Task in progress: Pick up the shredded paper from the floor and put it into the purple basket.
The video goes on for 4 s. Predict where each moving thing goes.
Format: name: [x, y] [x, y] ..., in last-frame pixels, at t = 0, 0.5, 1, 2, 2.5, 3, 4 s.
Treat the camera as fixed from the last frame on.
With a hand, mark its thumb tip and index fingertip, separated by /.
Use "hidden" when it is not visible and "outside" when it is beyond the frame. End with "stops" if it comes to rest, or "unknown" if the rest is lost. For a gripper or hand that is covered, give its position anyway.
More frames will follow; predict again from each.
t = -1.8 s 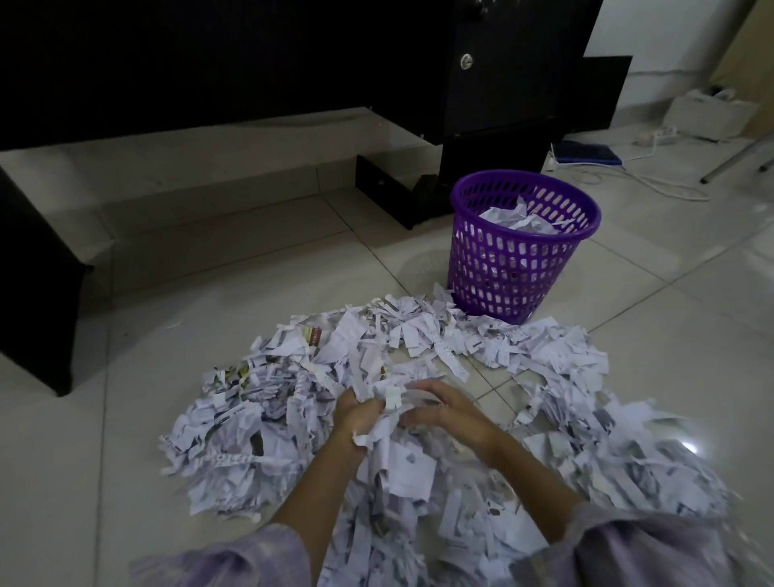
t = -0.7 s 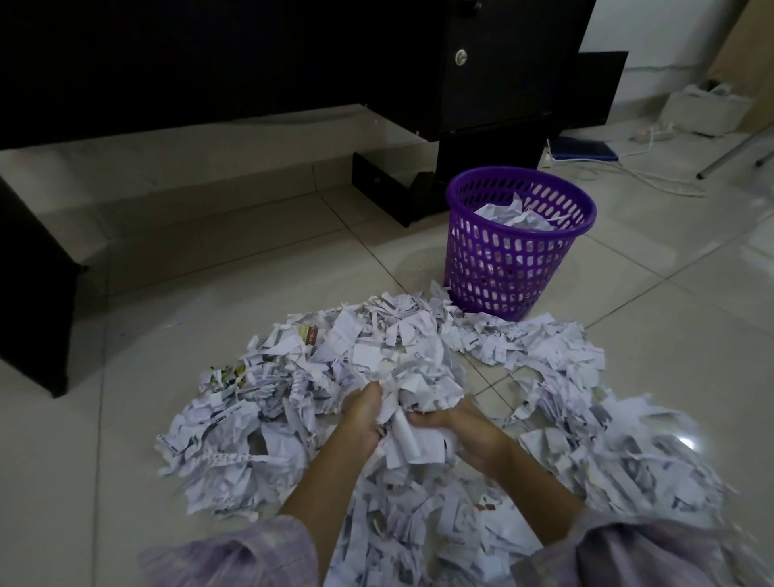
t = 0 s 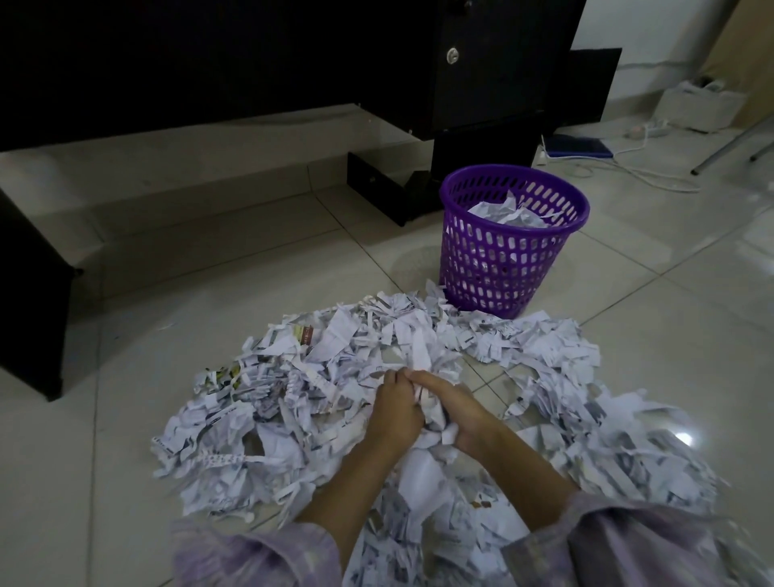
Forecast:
bunch of shredded white paper: [426, 393] [450, 380] [474, 330] [522, 321] [475, 344] [506, 296] [549, 204]
left hand: [410, 402]/[411, 376] [417, 365]/[421, 360] [430, 319]/[436, 330] [429, 380]/[430, 380] [428, 329]/[447, 321] [437, 300]/[453, 310] [494, 228]/[502, 225]
right hand: [400, 375]/[398, 388] [443, 372]/[443, 376] [464, 331]/[456, 337] [503, 317]/[502, 317] [472, 337]/[451, 345] [496, 297]/[487, 302] [539, 213]/[528, 222]

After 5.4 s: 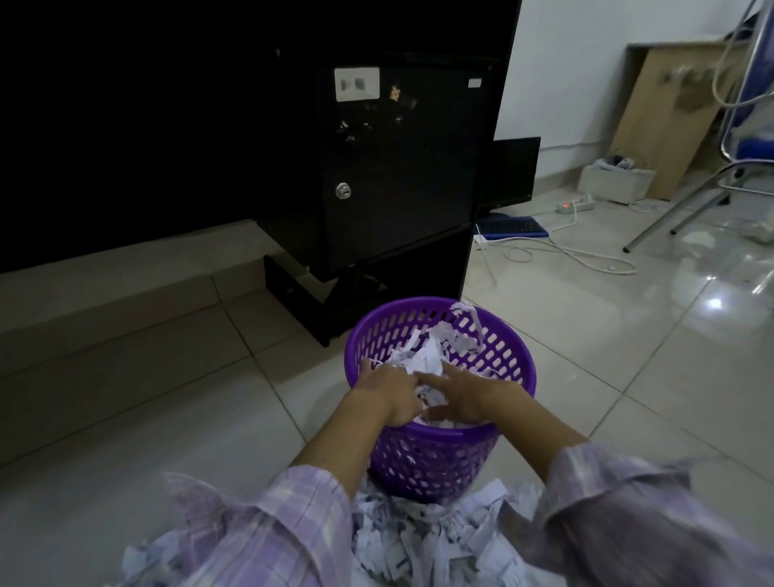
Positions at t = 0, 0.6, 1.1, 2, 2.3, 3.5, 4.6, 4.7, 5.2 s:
bunch of shredded white paper: [423, 361] [432, 377] [429, 369] [432, 382] stops
left hand: [419, 395]/[420, 376] [419, 392]/[411, 388] [416, 385]/[413, 388] [388, 373]/[385, 367] [357, 437]/[357, 428] outside outside outside outside
right hand: [419, 415]/[413, 372] [444, 415]/[443, 402] [420, 418]/[414, 381] [454, 360]/[429, 340] [435, 400]/[411, 389] outside outside outside outside

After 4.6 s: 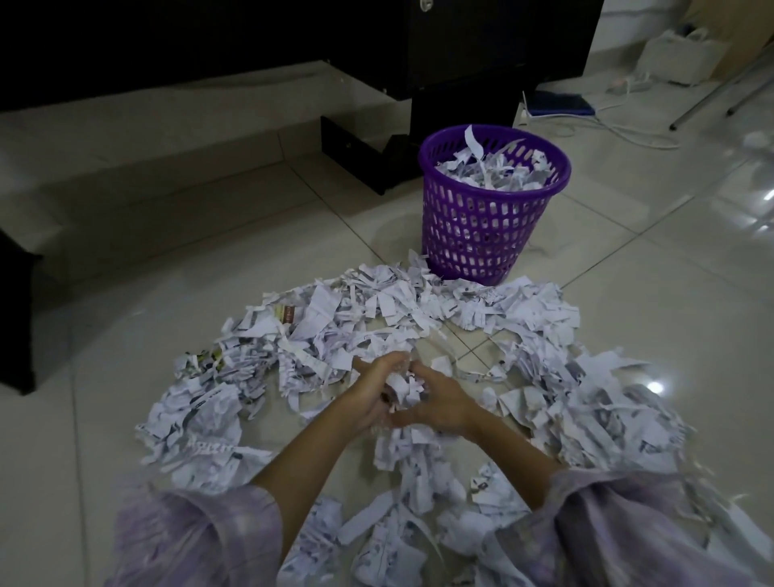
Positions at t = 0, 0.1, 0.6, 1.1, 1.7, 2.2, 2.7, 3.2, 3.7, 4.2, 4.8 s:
bunch of shredded white paper: [405, 397] [405, 390] [417, 356] [420, 338] [435, 322] [476, 269] [518, 118] [487, 161] [481, 173] [480, 181] [481, 180]
left hand: [412, 352]/[416, 368] [412, 346]/[414, 368] [435, 361]/[425, 353] [420, 360]/[413, 339] [418, 344]/[416, 329] [478, 278]/[456, 271] [495, 125]/[482, 129] [475, 162]/[472, 116] [472, 192]/[471, 185] [476, 199]/[467, 194] [478, 187]/[462, 200]
right hand: [384, 416]/[388, 366] [393, 403]/[395, 370] [421, 324]/[431, 322] [426, 320]/[434, 311] [424, 318]/[411, 329] [483, 272]/[472, 279] [520, 123]/[532, 131] [487, 182]/[488, 155] [479, 194]/[473, 174] [484, 205]/[478, 189] [475, 224]/[468, 200]

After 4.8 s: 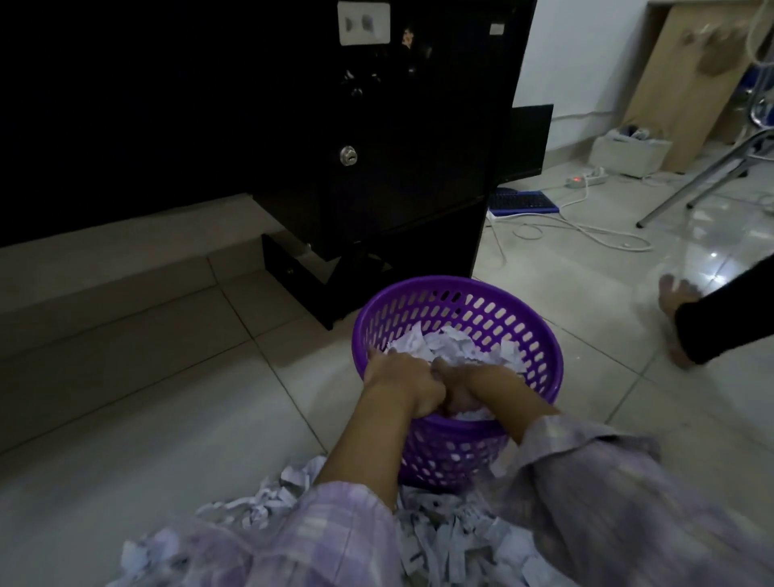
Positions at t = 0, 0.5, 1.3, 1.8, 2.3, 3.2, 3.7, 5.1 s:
bunch of shredded white paper: [443, 357] [451, 355] [458, 365] stops
left hand: [437, 378]/[419, 385] [442, 363]/[429, 334] [350, 552]/[349, 540] outside outside outside outside outside
right hand: [440, 416]/[429, 368] [443, 377]/[438, 332] [459, 537]/[439, 512] outside outside outside outside outside

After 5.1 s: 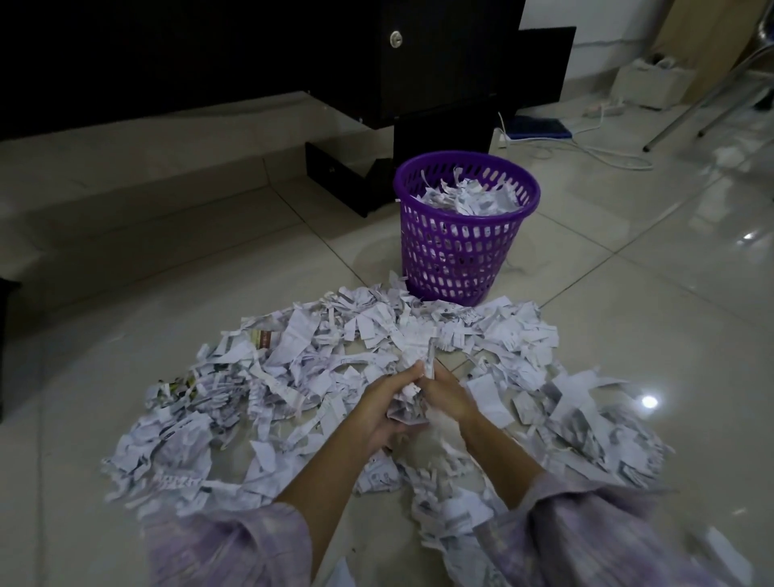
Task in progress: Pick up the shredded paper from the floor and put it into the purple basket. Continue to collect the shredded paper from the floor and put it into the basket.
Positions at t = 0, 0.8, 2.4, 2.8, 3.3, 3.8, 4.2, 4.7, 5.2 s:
bunch of shredded white paper: [411, 369] [416, 348] [446, 213] [449, 158] [437, 205] [447, 215] [444, 207] [447, 207] [456, 203]
left hand: [428, 369]/[433, 384] [406, 333]/[407, 338] [422, 191]/[429, 204] [437, 166]/[420, 176] [434, 204]/[415, 186] [433, 204]/[416, 192] [431, 204]/[414, 191] [433, 202]/[417, 191] [368, 207]/[362, 208]
right hand: [410, 371]/[398, 369] [450, 363]/[441, 375] [438, 210]/[440, 196] [453, 150]/[455, 133] [438, 210]/[427, 186] [437, 218]/[440, 222] [428, 212]/[434, 228] [433, 216]/[427, 216] [422, 177]/[412, 182]

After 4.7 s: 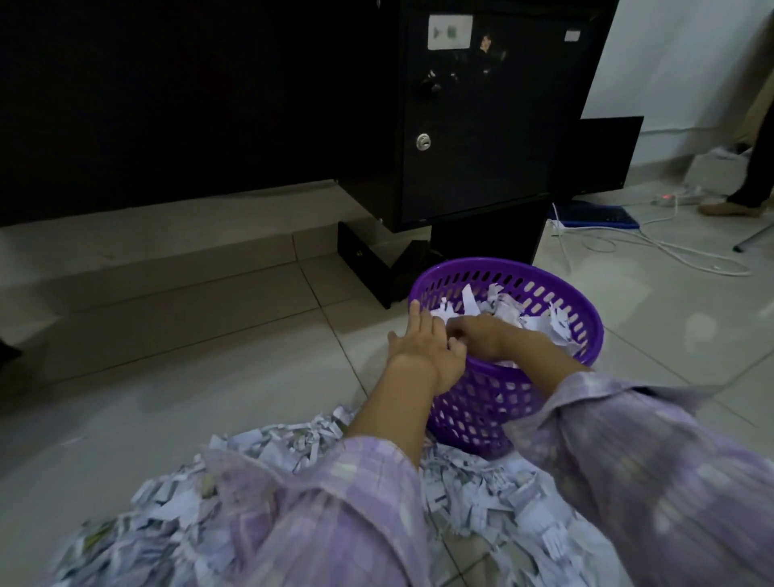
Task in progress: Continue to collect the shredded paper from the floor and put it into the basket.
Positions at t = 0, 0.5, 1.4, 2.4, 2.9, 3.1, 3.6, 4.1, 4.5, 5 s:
bunch of shredded white paper: [478, 321] [487, 319] [505, 314] stops
bunch of shredded white paper: hidden hidden [179, 537] [246, 501] [274, 524] [277, 557] [263, 539] [291, 536] [292, 562] [322, 546]
left hand: [451, 337]/[435, 314] [359, 347]/[355, 340] [155, 556]/[158, 529] [247, 478]/[245, 480] [257, 491]/[261, 494] [270, 529]/[264, 524] [244, 526]/[244, 517] [284, 496]/[297, 522] [253, 467]/[264, 445] [293, 506]/[326, 509]
right hand: [454, 343]/[447, 340] [434, 315]/[421, 317] outside/[185, 498] [235, 516]/[245, 478] [295, 497]/[258, 533] [305, 465]/[276, 494] [255, 539]/[258, 515] [295, 528]/[289, 516] [314, 557]/[326, 563] [335, 502]/[333, 495]

